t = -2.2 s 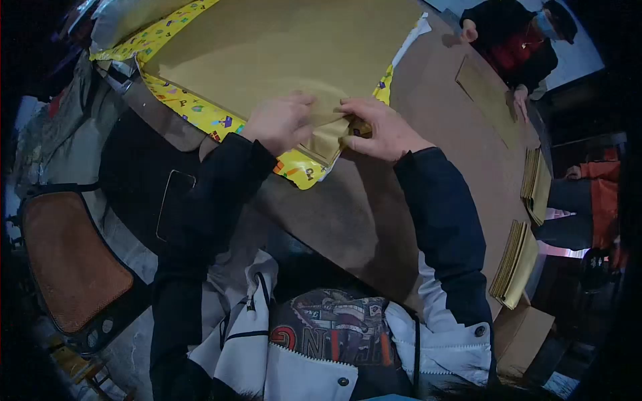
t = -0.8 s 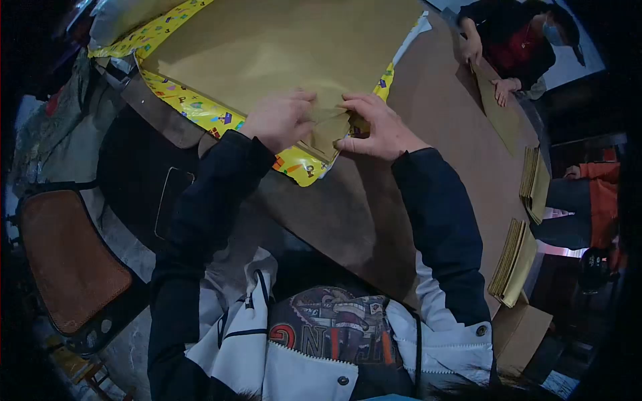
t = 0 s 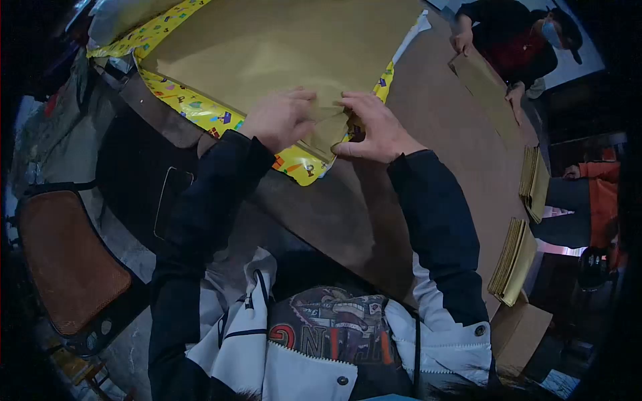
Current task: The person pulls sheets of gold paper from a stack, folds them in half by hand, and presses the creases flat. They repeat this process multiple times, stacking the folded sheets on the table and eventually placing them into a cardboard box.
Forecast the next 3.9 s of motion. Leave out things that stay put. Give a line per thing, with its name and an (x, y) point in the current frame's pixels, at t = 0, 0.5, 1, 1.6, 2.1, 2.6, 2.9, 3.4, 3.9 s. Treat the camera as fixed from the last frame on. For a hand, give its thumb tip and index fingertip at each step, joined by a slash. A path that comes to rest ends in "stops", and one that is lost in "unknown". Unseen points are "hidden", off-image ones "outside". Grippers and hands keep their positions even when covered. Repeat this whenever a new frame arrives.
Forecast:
left hand: (308, 125)/(305, 111) (305, 127)/(307, 112) (305, 128)/(305, 114) (296, 144)/(302, 132) (292, 141)/(299, 128) stops

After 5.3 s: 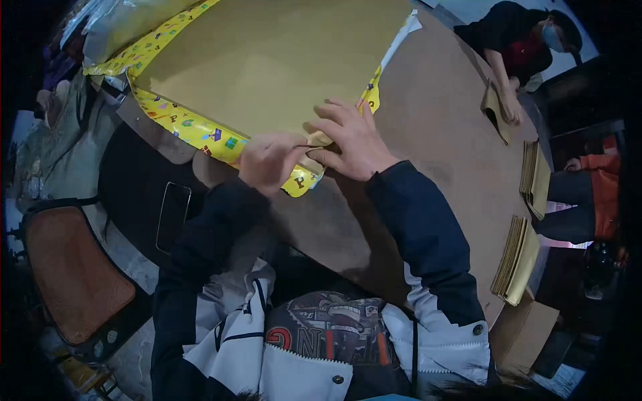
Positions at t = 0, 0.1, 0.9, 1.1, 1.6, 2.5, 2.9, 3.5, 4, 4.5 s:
large gold paper sheet: (271, 62) (272, 58) (309, 63) (308, 94) (298, 111) (484, 147) (521, 216) (436, 234) (424, 220) (426, 221)
left hand: (300, 150)/(301, 141) (299, 144)/(301, 133) (292, 180)/(296, 168) (319, 247)/(328, 238) (205, 68)/(194, 59) outside unknown
right hand: (318, 152)/(314, 125) (318, 143)/(315, 129) (406, 141)/(418, 107) (424, 119)/(429, 122) (417, 122)/(415, 131) (574, 206)/(571, 190) (595, 281)/(596, 280) (560, 230)/(552, 234) (511, 224)/(505, 232) (505, 229)/(498, 236)

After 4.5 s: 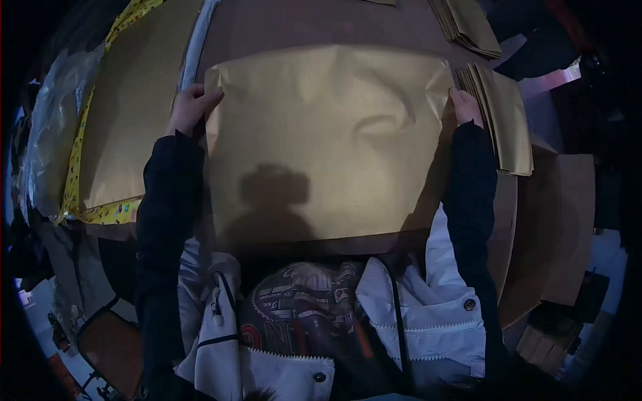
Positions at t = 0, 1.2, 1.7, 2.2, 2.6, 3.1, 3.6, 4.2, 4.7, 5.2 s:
large gold paper sheet: (326, 143) (325, 122) (339, 122) (339, 119) (327, 124) (322, 121) (322, 117) (337, 117) (349, 121) (348, 119)
left hand: (220, 89)/(217, 91) (222, 93)/(223, 98) (222, 93)/(224, 97) (218, 98)/(211, 105) (225, 106)/(214, 110) (228, 108)/(215, 104) (228, 111)/(217, 106) (225, 109)/(215, 104) (224, 107)/(213, 106) (218, 105)/(208, 104)
right hand: (448, 89)/(447, 101) (445, 89)/(443, 94) (444, 112)/(451, 116) (446, 106)/(452, 101) (449, 105)/(455, 105) (453, 105)/(462, 107) (454, 105)/(461, 104) (453, 105)/(459, 97) (366, 177)/(376, 149) (395, 205)/(407, 185)

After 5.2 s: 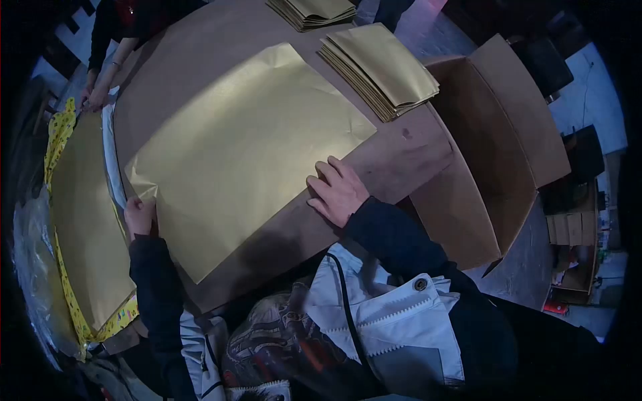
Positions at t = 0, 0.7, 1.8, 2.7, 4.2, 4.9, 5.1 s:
large gold paper sheet: (241, 155) (244, 154) (227, 169) (223, 164) (216, 160) (234, 165) (220, 159)
left hand: (148, 199)/(141, 202) (151, 198)/(142, 203) (153, 198)/(145, 199) (242, 200)/(244, 184) (262, 206)/(255, 177) unknown
right hand: (313, 202)/(312, 180) (313, 190)/(312, 170) (337, 163)/(337, 145) (339, 159)/(340, 141) (251, 72)/(257, 55) (282, 50)/(292, 47) (280, 47)/(283, 47)

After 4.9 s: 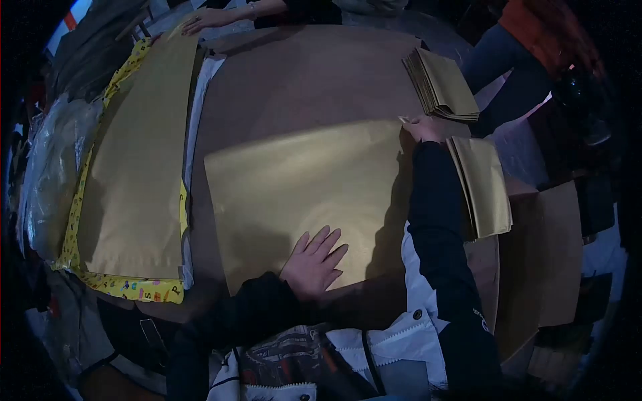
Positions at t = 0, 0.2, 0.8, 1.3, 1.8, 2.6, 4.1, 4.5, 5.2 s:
large gold paper sheet: (311, 206) (310, 204) (311, 202) (304, 204) (340, 206) (324, 204) (314, 213) (312, 209) (327, 206)
right hand: (406, 124)/(414, 125) (405, 120)/(407, 120) (411, 113)/(422, 99) (376, 130)/(386, 113) (337, 175)/(351, 153) (361, 129)/(373, 115) (305, 141)/(315, 120) (389, 124)/(402, 112) (391, 133)/(411, 116)

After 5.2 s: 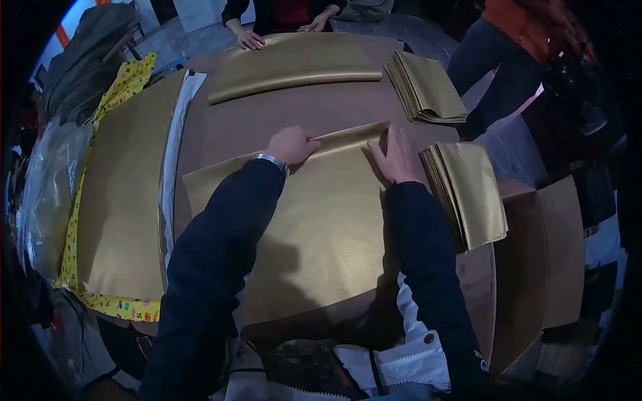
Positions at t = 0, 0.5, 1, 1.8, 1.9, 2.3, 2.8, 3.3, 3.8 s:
large gold paper sheet: (306, 226) (352, 80) (317, 311) (297, 304) (289, 306) (259, 315) (154, 363) (256, 342) (322, 298)
left hand: (317, 143)/(312, 139) (249, 12)/(250, 5) (229, 299)/(233, 295) (239, 334)/(242, 317) (234, 331)/(235, 312) (200, 330)/(199, 310) unknown
right hand: (370, 145)/(391, 125) (503, 134)/(504, 128) (417, 360)/(418, 362) (403, 326)/(415, 306) (393, 328)/(406, 302) (363, 264)/(385, 223) (523, 278)/(543, 258) (505, 300)/(511, 271) (517, 253)/(530, 223)

